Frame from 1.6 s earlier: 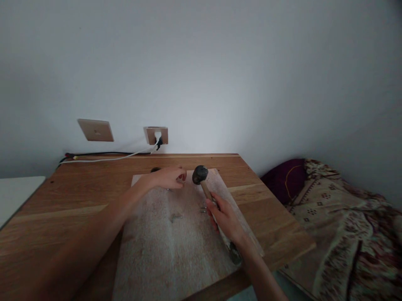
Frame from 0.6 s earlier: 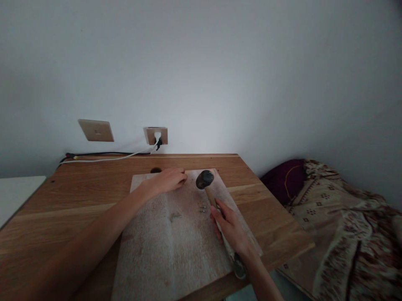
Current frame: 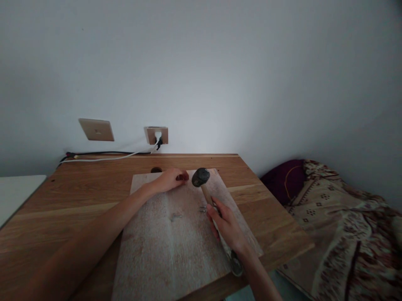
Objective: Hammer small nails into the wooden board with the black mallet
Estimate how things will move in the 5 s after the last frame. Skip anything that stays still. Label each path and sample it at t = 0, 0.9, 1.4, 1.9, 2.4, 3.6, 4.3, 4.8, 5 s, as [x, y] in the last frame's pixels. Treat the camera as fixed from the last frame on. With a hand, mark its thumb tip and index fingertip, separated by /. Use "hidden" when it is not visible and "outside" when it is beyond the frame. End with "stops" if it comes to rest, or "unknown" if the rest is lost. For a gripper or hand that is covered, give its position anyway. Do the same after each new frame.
black mallet with white handle: [213, 208] [206, 204] [205, 205] [225, 210] [224, 210] [202, 206] [196, 208] [226, 213] [223, 213]
small nail: hidden hidden hidden hidden [185, 174] [179, 175] [176, 181] stops
left hand: [186, 182]/[187, 182] [184, 183]/[188, 176] [182, 183]/[190, 173] [206, 209]/[204, 215] [184, 178]/[188, 178] [175, 183]/[181, 177] [173, 185]/[181, 174] [201, 217]/[200, 225] [204, 217]/[203, 227]
right hand: [206, 205]/[207, 213] [198, 198]/[196, 202] [197, 202]/[194, 201] [219, 202]/[219, 210] [218, 202]/[219, 212] [195, 200]/[197, 207] [188, 202]/[189, 208] [220, 203]/[218, 207] [216, 205]/[217, 211]

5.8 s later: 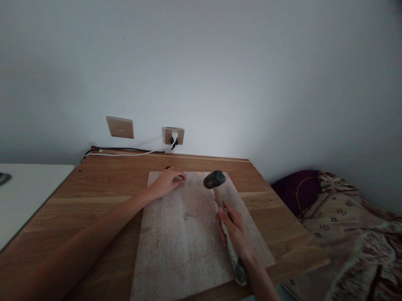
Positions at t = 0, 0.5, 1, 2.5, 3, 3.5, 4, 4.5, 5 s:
black mallet with white handle: [224, 216] [221, 217] [209, 205] [217, 211] [216, 212] [217, 212] [213, 212] [196, 208] [199, 208]
left hand: [183, 181]/[185, 182] [182, 181]/[186, 182] [183, 183]/[188, 175] [195, 219]/[197, 221] [177, 181]/[181, 182] [176, 181]/[180, 182] [176, 183]/[181, 180] [175, 183]/[180, 174] [176, 186]/[178, 178]
right hand: [217, 207]/[218, 218] [215, 207]/[214, 217] [203, 198]/[202, 204] [212, 202]/[212, 208] [212, 203]/[212, 209] [211, 203]/[211, 210] [206, 202]/[206, 209] [187, 202]/[185, 202] [193, 202]/[190, 203]

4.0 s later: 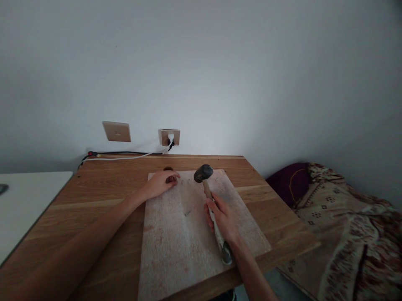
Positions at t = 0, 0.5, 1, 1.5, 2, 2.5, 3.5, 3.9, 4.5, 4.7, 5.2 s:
black mallet with white handle: [212, 207] [196, 204] [199, 204] [212, 203] [204, 204] [194, 204] [220, 211] [213, 214] [213, 209] stops
pale wooden board: [193, 220] [193, 220] [193, 220] [193, 220] [193, 220] [193, 220] [193, 220] [193, 220] [213, 213] [235, 205] [245, 205]
small nail: [188, 213] [188, 213] [188, 213] [179, 195] [172, 179] [170, 178] hidden hidden hidden hidden hidden
left hand: [175, 182]/[179, 179] [173, 182]/[178, 174] [175, 185]/[176, 178] [178, 199]/[182, 200] [165, 183]/[169, 187] [170, 184]/[172, 179] [170, 184]/[174, 176] [162, 183]/[167, 171] [173, 187]/[174, 167] [196, 183]/[193, 168] [206, 186]/[206, 176]
right hand: [205, 198]/[205, 205] [187, 199]/[184, 200] [192, 199]/[190, 200] [205, 197]/[206, 204] [197, 198]/[197, 205] [187, 199]/[185, 202] [212, 205]/[209, 199] [225, 205]/[224, 208] [250, 214]/[246, 202] [270, 209]/[266, 199] [282, 214]/[281, 206]

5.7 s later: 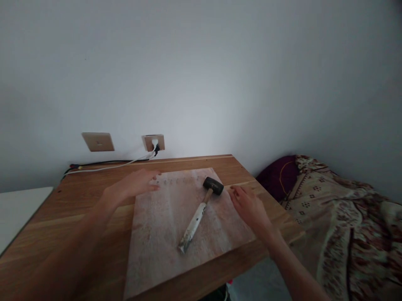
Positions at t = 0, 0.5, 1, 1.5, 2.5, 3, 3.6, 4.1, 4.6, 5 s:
handful of small nails: hidden hidden hidden hidden [153, 178] [154, 179] [156, 180] [157, 180] [157, 181] [160, 182]
left hand: [158, 187]/[161, 179] [158, 183]/[162, 182] [163, 182]/[168, 185] [166, 172]/[164, 173] [157, 168]/[150, 172] unknown
right hand: [230, 193]/[229, 191] [198, 177]/[199, 172] [193, 181]/[194, 177] [183, 181]/[185, 179] [170, 180]/[167, 182] [173, 181]/[167, 185] [173, 182]/[168, 186] [173, 181]/[168, 186] [170, 175]/[163, 178] [170, 173]/[168, 174]

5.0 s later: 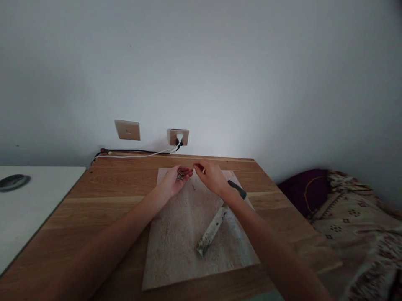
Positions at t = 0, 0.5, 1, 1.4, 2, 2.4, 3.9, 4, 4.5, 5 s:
black mallet with white handle: [220, 214] [220, 214] [220, 214] [220, 214] [220, 214] [220, 214] [220, 214] [220, 214] [211, 219] [238, 225]
pale wooden board: [200, 218] [200, 218] [200, 218] [200, 218] [203, 210] [157, 210] [179, 211] [189, 216] stops
handful of small nails: [180, 177] [183, 179] [186, 190] [188, 199] stops
left hand: [185, 167]/[185, 165] [187, 169]/[188, 169] [196, 195]/[202, 196] [203, 201]/[209, 188] [176, 250]/[182, 239] [97, 267]/[113, 249] [126, 255]/[133, 241] [145, 229]/[148, 219] [170, 193]/[177, 193] [168, 186]/[171, 187]
right hand: [193, 170]/[190, 171] [188, 171]/[189, 168] [219, 194]/[215, 191] [248, 222]/[243, 215] [253, 240]/[250, 224] [215, 246]/[212, 226] [231, 233]/[225, 224] [230, 232]/[224, 220] [203, 218]/[203, 219] [239, 226]/[232, 218]

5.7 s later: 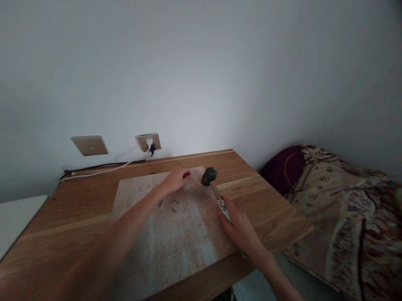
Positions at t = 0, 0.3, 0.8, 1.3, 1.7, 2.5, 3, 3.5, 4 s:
black mallet with white handle: [222, 206] [227, 204] [229, 200] [210, 197] [207, 198] [208, 194] [200, 196] [196, 202] [200, 197]
small nail: hidden hidden hidden hidden hidden [173, 209] [173, 209] [177, 192] [180, 178]
left hand: [189, 176]/[191, 178] [193, 177]/[195, 180] [193, 179]/[196, 178] [191, 180]/[195, 171] [174, 204]/[178, 202] [183, 178]/[188, 179] [181, 180]/[187, 170] [179, 205]/[182, 212] [176, 181]/[181, 180]
right hand: [222, 211]/[219, 197] [222, 211]/[219, 198] [218, 204]/[216, 205] [208, 201]/[204, 196] [208, 200]/[206, 199] [207, 198]/[206, 197] [200, 200]/[199, 201] [199, 204]/[196, 198] [203, 201]/[202, 193]

